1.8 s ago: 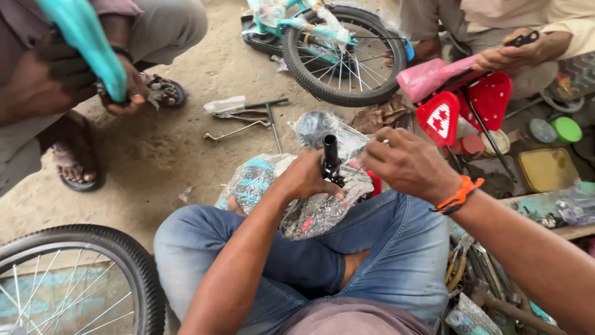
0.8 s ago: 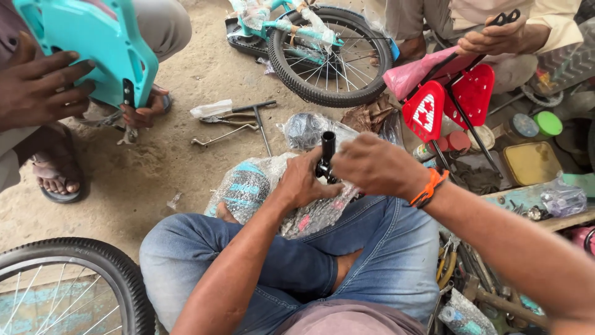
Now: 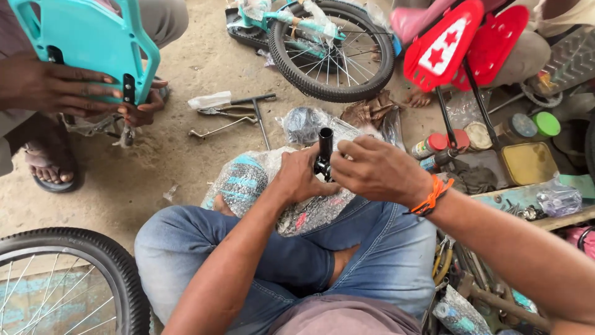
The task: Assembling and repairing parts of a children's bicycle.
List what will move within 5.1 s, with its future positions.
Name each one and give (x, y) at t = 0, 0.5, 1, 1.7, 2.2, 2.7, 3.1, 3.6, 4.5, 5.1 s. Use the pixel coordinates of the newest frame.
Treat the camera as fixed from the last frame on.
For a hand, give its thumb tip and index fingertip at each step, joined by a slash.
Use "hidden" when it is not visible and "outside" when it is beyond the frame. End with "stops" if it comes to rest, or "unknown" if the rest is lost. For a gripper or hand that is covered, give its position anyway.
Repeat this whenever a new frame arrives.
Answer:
silver open-ended spanner: hidden hidden hidden (366, 163) (353, 170) (341, 175) hidden hidden hidden (334, 173)
left hand: (340, 191)/(331, 154) (339, 193)/(331, 144) (333, 161)/(325, 166) (334, 153)/(322, 160) (326, 163)/(318, 168) (334, 158)/(317, 170) (329, 156)/(314, 159) (329, 157)/(320, 160) (323, 161)/(314, 163) (321, 160)/(302, 168)
right hand: (345, 176)/(344, 170) (334, 188)/(342, 176) (333, 187)/(335, 177) (400, 157)/(392, 147) (335, 177)/(334, 167) (351, 170)/(357, 164) (340, 170)/(335, 153) (341, 166)/(336, 160) (330, 173)/(327, 165) (352, 167)/(352, 156)

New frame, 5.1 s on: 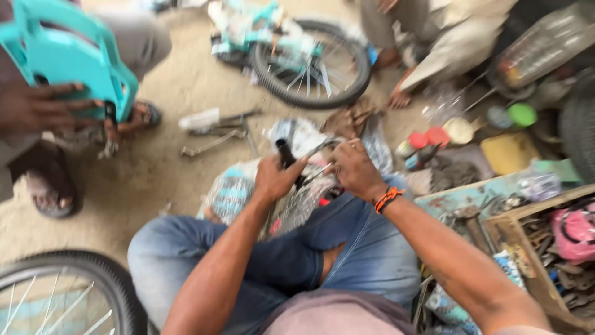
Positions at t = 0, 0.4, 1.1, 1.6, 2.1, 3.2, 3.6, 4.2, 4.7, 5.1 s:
bubble-wrapped saddle with red backrest and post: (305, 188) (312, 113) (365, 147) (375, 155) (364, 123) (365, 208) (358, 200) (348, 187) (352, 186) (337, 182)
silver open-ended spanner: (319, 172) hidden hidden hidden hidden hidden hidden hidden hidden (383, 229)
left hand: (305, 162)/(290, 171) (242, 128)/(247, 139) (361, 228)/(337, 185) (230, 218)/(283, 202) (248, 186)/(288, 192) (277, 222)/(278, 199) (280, 204)/(282, 189) (276, 206)/(274, 186) (261, 203)/(266, 186) (275, 232)/(264, 218)
right hand: (335, 165)/(333, 154) (447, 182)/(427, 192) (396, 130)/(407, 113) (409, 120)/(421, 122) (426, 129)/(428, 122) (409, 155)/(387, 147) (407, 168)/(385, 160) (423, 203)/(403, 197) (407, 196)/(385, 188) (426, 214)/(380, 203)

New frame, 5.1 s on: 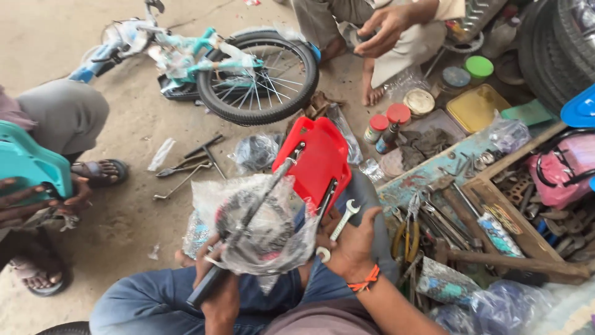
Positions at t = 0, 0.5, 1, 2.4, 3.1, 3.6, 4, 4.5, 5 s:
bubble-wrapped saddle with red backrest and post: (284, 195) (243, 232) (241, 236) (257, 178) (284, 152) (309, 125) (316, 126) (314, 123) (310, 123)
silver open-ended spanner: (337, 230) (328, 257) (322, 258) (307, 130) (337, 120) (335, 98) (333, 113) (325, 98) hidden
left hand: (238, 261)/(223, 250) (194, 205)/(200, 193) (208, 193)/(217, 204) (268, 237)/(275, 235) (276, 134)/(267, 144) (301, 97)/(289, 106) (325, 121)/(301, 82) (308, 111)/(288, 86) (311, 111)/(290, 85)
right hand: (376, 203)/(328, 205) (317, 244)/(327, 256) (298, 257)/(301, 255) (294, 139)/(293, 140) (330, 123)/(331, 138) (341, 110)/(338, 99) (343, 117)/(338, 113) (338, 99)/(332, 96) (329, 99)/(326, 95)

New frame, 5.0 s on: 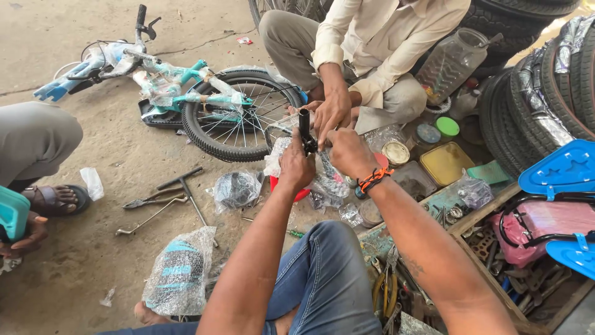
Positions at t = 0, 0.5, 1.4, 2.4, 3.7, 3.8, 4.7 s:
bubble-wrapped saddle with red backrest and post: (311, 167) (309, 160) (331, 71) stops
bubble-wrapped saddle with blue stripes: (178, 274) (178, 274) (178, 274) (187, 267) outside outside outside
left hand: (310, 154)/(292, 127) (315, 155)/(295, 127) (122, 247)/(116, 247) (124, 235)/(120, 237) outside outside outside
right hand: (332, 147)/(329, 142) (339, 136)/(343, 128) (202, 273)/(219, 261) (198, 241)/(209, 242) outside/(197, 334) outside outside

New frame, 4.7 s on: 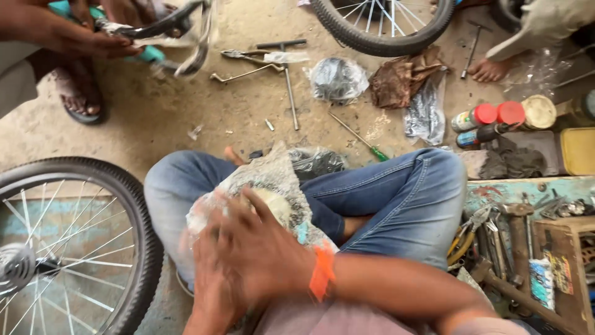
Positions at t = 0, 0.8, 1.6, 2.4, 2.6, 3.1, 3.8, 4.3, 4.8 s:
bubble-wrapped saddle with blue stripes: (260, 209) hidden (282, 265) stops
black seat post tube: hidden hidden hidden (340, 147) (309, 138) (274, 140) (316, 118) (452, 124) (334, 175)
clear plastic seat post sleeve: hidden hidden hidden (354, 153) (314, 139) (272, 120) (310, 138) (249, 97) (271, 69)
right hand: (217, 283)/(215, 215) (329, 126)/(334, 123) (374, 94)/(380, 90) (368, 145)/(370, 139) (332, 171)/(346, 163) (265, 140)/(269, 127) (326, 105)/(327, 87) (485, 95)/(468, 100) (338, 156)/(328, 152)

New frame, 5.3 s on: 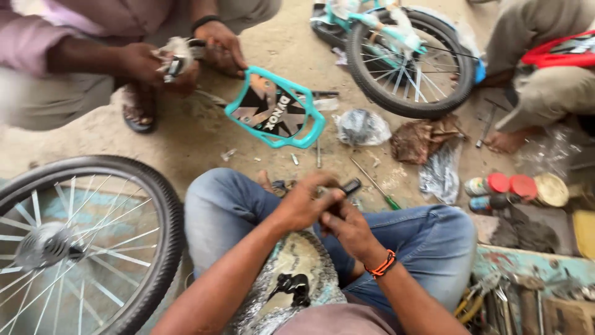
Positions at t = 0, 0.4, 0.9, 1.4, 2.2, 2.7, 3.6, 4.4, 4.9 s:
black seat post tube: (340, 194) (340, 220) (327, 234) (404, 188) (366, 158) (346, 156) (314, 166) (298, 148) (302, 154)
teal backrest with metal bracket: (274, 107) (274, 107) (240, 122) (326, 140) (323, 145) (317, 146) (324, 194) (331, 187) (330, 191)
left hand: (337, 191)/(337, 180) (224, 119)/(195, 107) (211, 88)/(201, 77) (336, 165)/(335, 156) (299, 134)/(343, 148) (312, 145)/(324, 137) (334, 172)/(321, 157) (329, 146)/(312, 153) (335, 150)/(322, 152)
right hand: (327, 213)/(322, 205) (328, 223)/(326, 207) (318, 234)/(318, 217) (400, 195)/(403, 176) (353, 167)/(364, 152) (330, 170)/(337, 155) (338, 159)/(340, 145) (333, 177)/(342, 159) (329, 167)/(331, 172)

